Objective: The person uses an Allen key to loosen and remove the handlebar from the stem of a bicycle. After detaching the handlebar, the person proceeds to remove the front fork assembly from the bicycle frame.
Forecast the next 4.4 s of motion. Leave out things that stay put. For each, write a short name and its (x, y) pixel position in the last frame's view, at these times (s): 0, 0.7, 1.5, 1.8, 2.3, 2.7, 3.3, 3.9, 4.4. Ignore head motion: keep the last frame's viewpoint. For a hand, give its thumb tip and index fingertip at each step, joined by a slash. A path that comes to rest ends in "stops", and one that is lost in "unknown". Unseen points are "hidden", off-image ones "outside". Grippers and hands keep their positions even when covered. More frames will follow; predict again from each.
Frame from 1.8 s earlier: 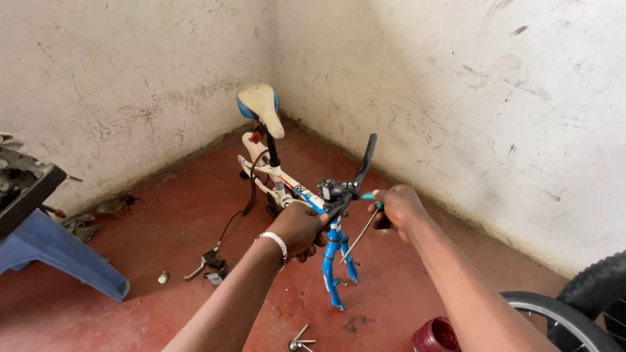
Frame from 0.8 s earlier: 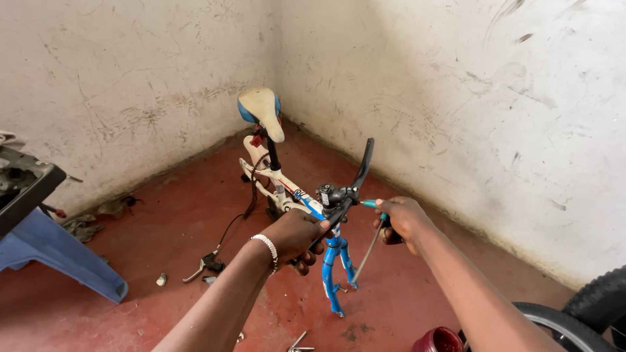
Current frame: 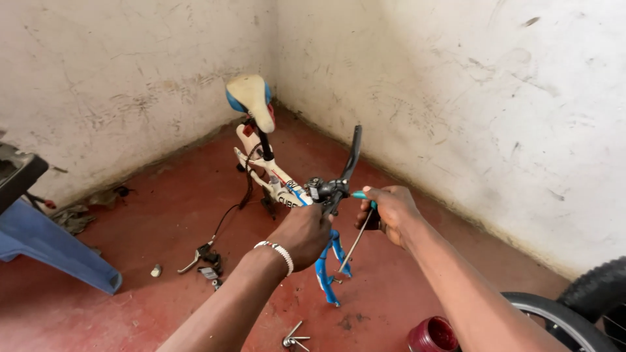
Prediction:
teal T-handle Allen key: (367, 200) (375, 198) (375, 198) (378, 198) (373, 194) (374, 199) (377, 194) (372, 193) (382, 188)
left hand: (327, 218)/(321, 232) (333, 222)/(329, 238) (337, 223)/(334, 236) (336, 223)/(335, 232) (330, 222)/(329, 229) (333, 221)/(330, 223) (336, 224)/(329, 228) (333, 217)/(327, 220) (329, 224)/(328, 227)
right hand: (361, 187)/(360, 205) (374, 193)/(395, 198) (365, 207)/(391, 206) (374, 210)/(390, 202) (385, 188)/(384, 183) (371, 193)/(362, 175) (375, 202)/(383, 193) (381, 192)/(387, 181) (389, 195)/(390, 172)

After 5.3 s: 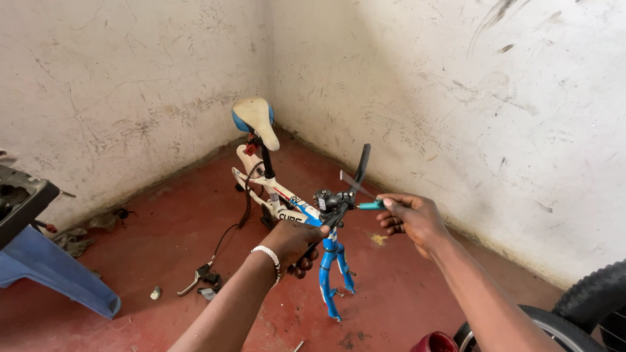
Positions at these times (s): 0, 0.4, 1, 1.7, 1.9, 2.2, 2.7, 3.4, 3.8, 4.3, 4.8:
white and blue bicycle frame with saddle and fork: (292, 199) (293, 199) (294, 198) (296, 199) (295, 198) (294, 200) (295, 200) (299, 199) (304, 198) stops
left hand: (327, 230)/(325, 234) (327, 230)/(324, 232) (326, 226)/(323, 230) (327, 225)/(324, 230) (328, 225)/(324, 231) (327, 225)/(324, 232) (321, 219)/(313, 234) (316, 213)/(308, 229) (314, 214)/(304, 223) (302, 204)/(294, 207) (297, 207)/(296, 205)
right hand: (386, 201)/(382, 197) (384, 205)/(381, 203) (381, 217)/(383, 207) (385, 205)/(392, 182) (386, 203)/(384, 190) (386, 208)/(386, 185) (383, 210)/(373, 199) (383, 220)/(378, 214) (386, 206)/(389, 205) (377, 219)/(380, 192) (371, 224)/(384, 212)

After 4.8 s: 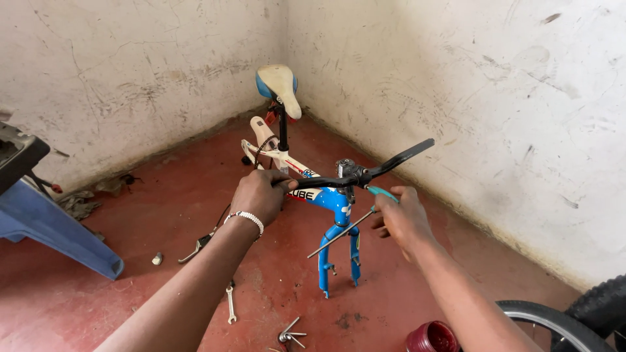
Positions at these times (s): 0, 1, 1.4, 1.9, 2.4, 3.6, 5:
right hand: (374, 207)/(390, 195) (383, 195)/(384, 173) (375, 200)/(363, 189) (380, 209)/(378, 207) (384, 194)/(387, 187) (383, 192)/(391, 212) (380, 211)/(380, 209)

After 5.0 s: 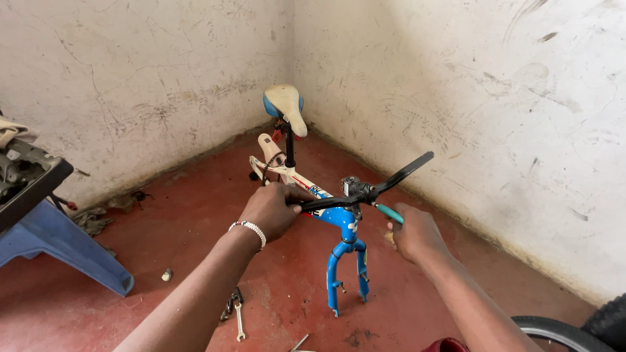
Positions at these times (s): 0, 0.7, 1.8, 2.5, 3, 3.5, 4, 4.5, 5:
teal T-handle Allen key: (389, 213) (399, 209) (387, 208) (387, 219) (390, 216) (390, 207) (398, 205) (404, 206) (385, 214)
black handlebar: (367, 197) (370, 196) (358, 198) (356, 196) (359, 198) (360, 201) (365, 203) (372, 209) (354, 218)
left hand: (301, 208)/(313, 197) (301, 214)/(313, 202) (328, 216)/(335, 191) (354, 199)/(359, 189) (359, 204)/(372, 187) (357, 203)/(372, 192) (357, 204)/(365, 207) (360, 213)/(368, 216) (338, 219)/(352, 218)
right hand: (388, 225)/(388, 224) (383, 216)/(390, 199) (375, 217)/(364, 208) (385, 214)/(380, 213) (384, 209)/(375, 208) (386, 205)/(383, 204) (396, 200)/(396, 205) (399, 197)/(400, 199) (384, 191)/(387, 200)

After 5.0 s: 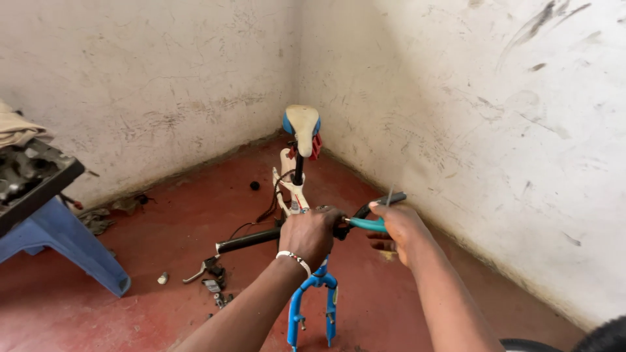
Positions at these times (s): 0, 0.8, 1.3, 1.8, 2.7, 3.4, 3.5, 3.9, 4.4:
teal T-handle Allen key: (372, 225) (355, 230) (351, 238) (342, 236) (334, 226) (346, 286) (326, 294) (309, 286) (311, 291)
white and blue bicycle frame with saddle and fork: (301, 202) (290, 203) (287, 207) (284, 208) (288, 204) (289, 206) (292, 200) (293, 193) (297, 202)
black handlebar: (341, 227) (324, 228) (322, 230) (319, 230) (323, 227) (320, 229) (318, 233) (319, 230) (327, 240)
left hand: (327, 227)/(340, 227) (319, 222)/(328, 222) (322, 223)/(331, 218) (322, 224)/(329, 217) (320, 228)/(316, 227) (331, 208)/(327, 218) (323, 201)/(320, 210) (323, 204)/(325, 215) (330, 208)/(324, 218)
right hand: (371, 203)/(375, 213) (342, 215)/(364, 206) (341, 229)/(358, 228) (336, 222)/(347, 226) (334, 231)/(337, 233) (356, 269)/(350, 281) (335, 269)/(326, 284) (306, 268)/(301, 281) (312, 279)/(306, 286)

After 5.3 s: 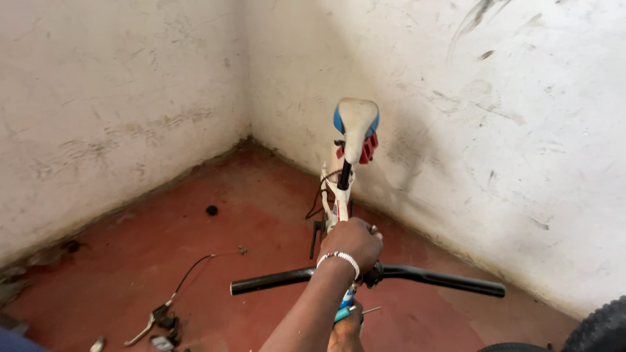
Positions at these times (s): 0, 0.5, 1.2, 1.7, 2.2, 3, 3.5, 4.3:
teal T-handle Allen key: (343, 314) (341, 309) (333, 311) (311, 309) (341, 306) (384, 289) (389, 294) (386, 282)
white and blue bicycle frame with saddle and fork: (342, 210) (344, 211) (350, 215) (337, 215) (326, 205) (337, 214) stops
black handlebar: (370, 273) (367, 253) (371, 257) (330, 243) (344, 241) (369, 245) (366, 246) (364, 247)
left hand: (375, 237)/(373, 250) (383, 225)/(376, 246) (376, 236)/(375, 242) (333, 220)/(329, 233) (346, 219)/(344, 227) (363, 230)/(360, 237) (360, 238)/(362, 230) (366, 235)/(366, 231)
right hand: (344, 282)/(342, 295) (350, 291)/(335, 295) (328, 300)/(329, 306) (336, 288)/(307, 305) (356, 281)/(332, 295) (409, 280)/(400, 290) (388, 244)/(383, 243) (370, 235)/(378, 237)

